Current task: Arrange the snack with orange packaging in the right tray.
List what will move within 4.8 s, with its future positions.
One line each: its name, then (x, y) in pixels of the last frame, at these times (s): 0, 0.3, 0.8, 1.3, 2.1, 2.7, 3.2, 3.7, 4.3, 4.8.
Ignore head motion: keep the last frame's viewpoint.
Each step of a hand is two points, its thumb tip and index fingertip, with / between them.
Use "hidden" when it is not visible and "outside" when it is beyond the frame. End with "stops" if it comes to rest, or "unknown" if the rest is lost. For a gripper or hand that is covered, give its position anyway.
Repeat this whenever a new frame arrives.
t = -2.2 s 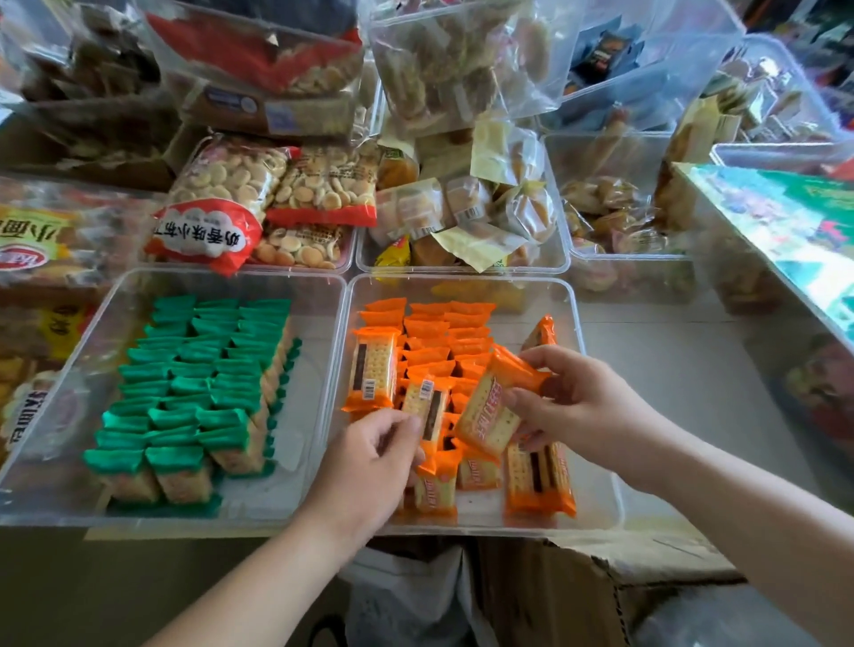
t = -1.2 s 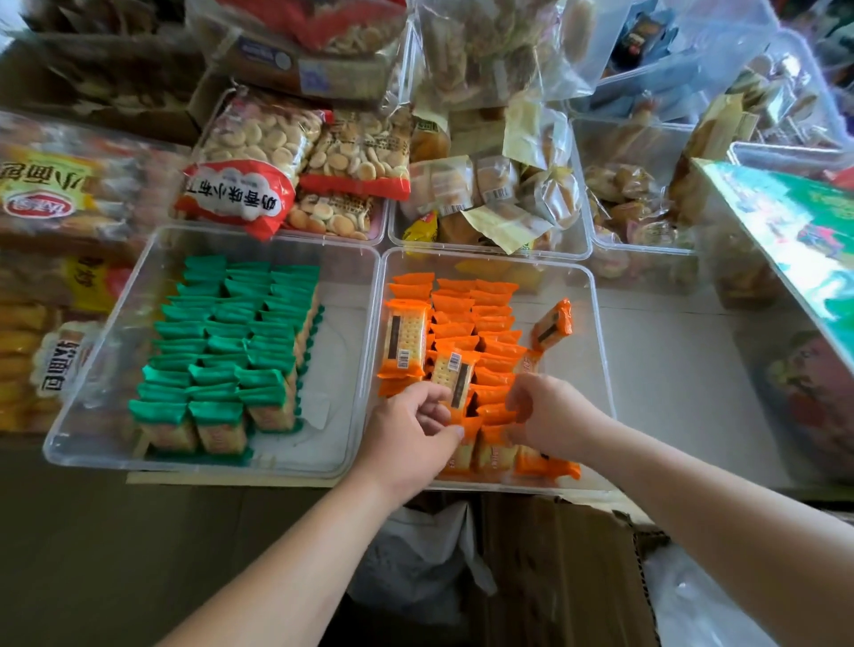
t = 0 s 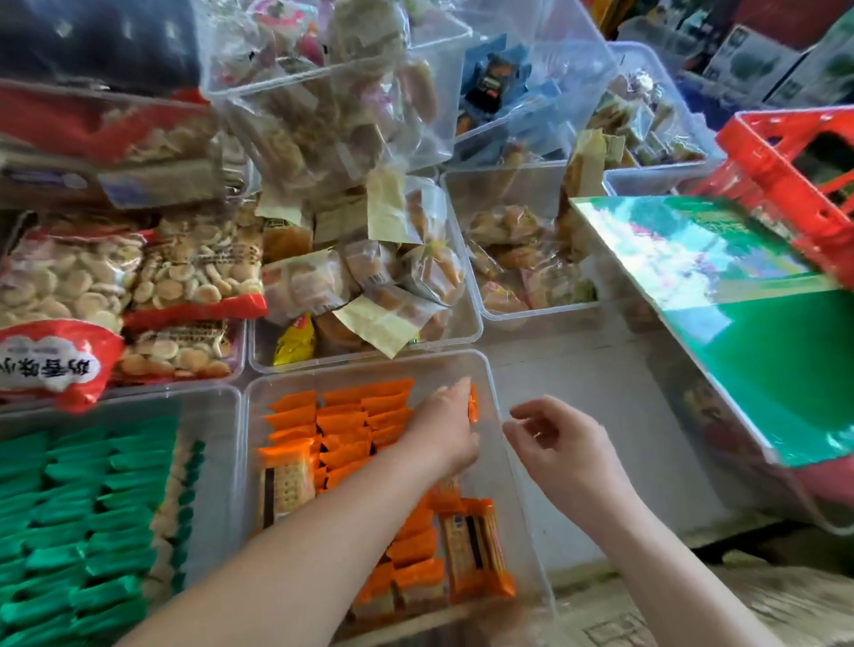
orange cracker packet: (471, 403) (464, 386) (534, 412) (540, 423) (494, 433) (457, 428) (446, 407) (424, 397) (434, 384) (434, 384)
orange cracker packet: (447, 492) (447, 492) (453, 484) (468, 473) (428, 450) (453, 470) (442, 434) (424, 410) (441, 400) (441, 400)
orange cracker packet: (287, 483) (287, 483) (287, 483) (287, 483) (287, 483) (287, 483) (287, 483) (287, 483) (283, 462) (381, 461)
left hand: (477, 431)/(467, 386) (469, 405)/(481, 366) (476, 463)/(477, 430) (464, 457)/(481, 446) (408, 460)/(404, 426) (419, 461)/(412, 436) (335, 484)/(334, 465) (300, 505)/(296, 411) (274, 458)/(283, 419) (298, 530)/(299, 439)
right hand: (507, 422)/(510, 419) (500, 419)/(501, 387) (534, 409)/(539, 383) (539, 412)/(547, 389) (502, 420)/(507, 397) (488, 459)/(470, 413) (452, 418)/(444, 371) (445, 422)/(433, 389) (355, 446)/(340, 418) (363, 472)/(392, 462)

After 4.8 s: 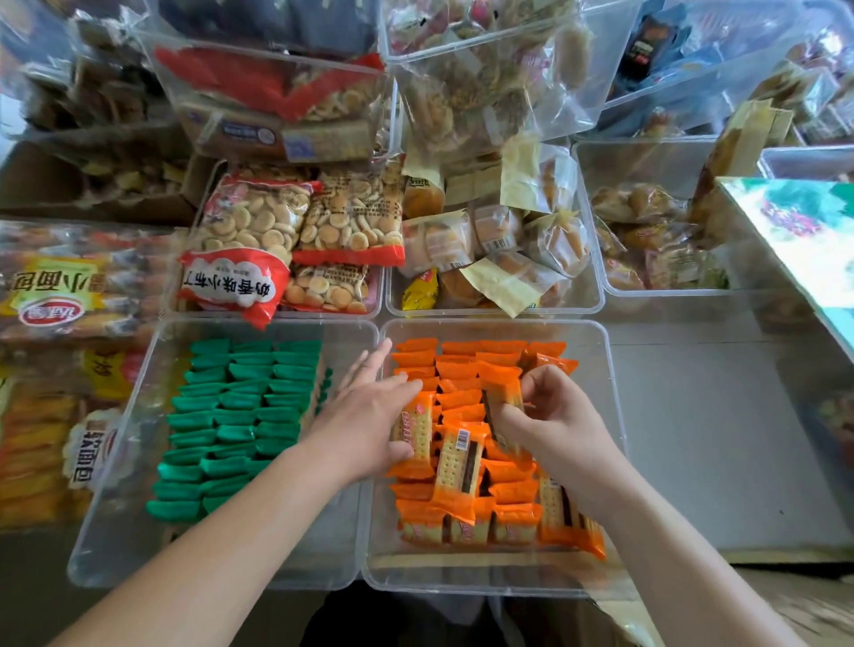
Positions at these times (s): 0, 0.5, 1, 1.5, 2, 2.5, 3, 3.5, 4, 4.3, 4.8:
orange cracker packet: (503, 404) (527, 412) (592, 407) (606, 406) (590, 377) (559, 376) (550, 377) stops
orange cracker packet: (414, 435) (424, 382) (556, 440) (580, 436) (582, 409) (559, 394) stops
orange cracker packet: (459, 468) (459, 468) (459, 468) (459, 468) (459, 468) (466, 442) (479, 410) (579, 405) (550, 410) (554, 420) (556, 416)
left hand: (420, 451)/(423, 377) (428, 391)/(438, 373) (548, 439)/(542, 397) (574, 427)/(563, 383) (472, 402)/(472, 377) (486, 426)/(469, 383) (466, 407)/(482, 368) (540, 409)/(541, 391) (488, 439)/(491, 414) (512, 456)/(518, 435) (605, 505)/(585, 453)
right hand: (492, 408)/(519, 405) (489, 438)/(532, 374) (581, 408)/(598, 368) (608, 420)/(601, 376) (575, 416)/(590, 361) (561, 395)/(558, 362) (563, 408)/(561, 355) (614, 407)/(624, 389) (555, 408)/(550, 391) (567, 429)/(572, 393) (696, 485)/(696, 473)

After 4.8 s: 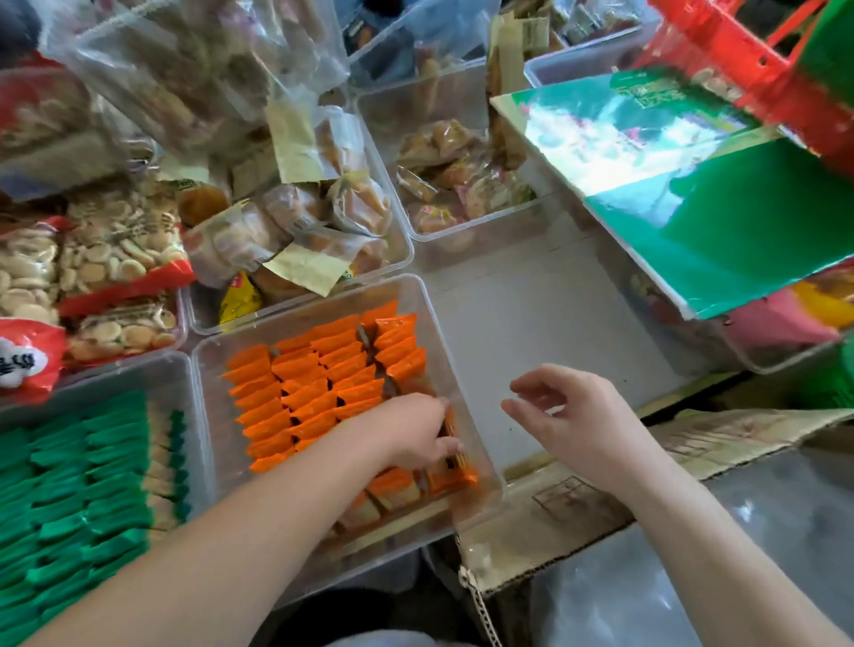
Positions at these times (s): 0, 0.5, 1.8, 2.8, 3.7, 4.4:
orange cracker packet: (440, 470) (435, 471) (348, 451) (320, 475) (364, 480) (399, 406)
orange cracker packet: (460, 458) (460, 457) (406, 408) (437, 432) (394, 417) (406, 386)
left hand: (465, 440)/(448, 398) (466, 457)/(448, 415) (350, 440)/(341, 397) (341, 464)/(323, 443) (388, 474)/(369, 435) (314, 424)/(307, 400)
right hand: (506, 398)/(510, 386) (495, 397)/(501, 388) (420, 421)/(415, 404) (454, 393)/(452, 380) (405, 427)/(390, 396) (435, 413)/(417, 380)

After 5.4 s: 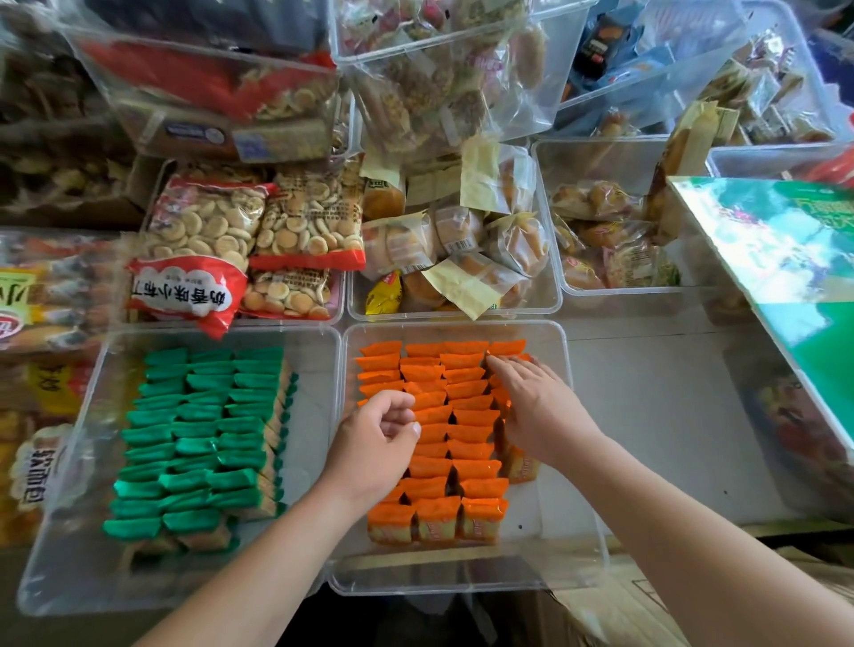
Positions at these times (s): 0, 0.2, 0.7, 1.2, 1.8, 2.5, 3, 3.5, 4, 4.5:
left hand: (411, 419)/(414, 397) (411, 423)/(413, 399) (410, 492)/(418, 445) (406, 507)/(411, 466) (447, 456)/(442, 376) (417, 423)/(414, 376) (327, 473)/(336, 423) (147, 580)/(145, 532) (172, 512)/(192, 435) (161, 432)/(183, 373)
right hand: (507, 403)/(488, 344) (508, 409)/(482, 351) (471, 486)/(467, 435) (466, 502)/(461, 439) (516, 440)/(495, 367) (472, 424)/(478, 375) (402, 440)/(419, 398) (203, 538)/(216, 498) (221, 501)/(231, 438) (207, 421)/(224, 371)

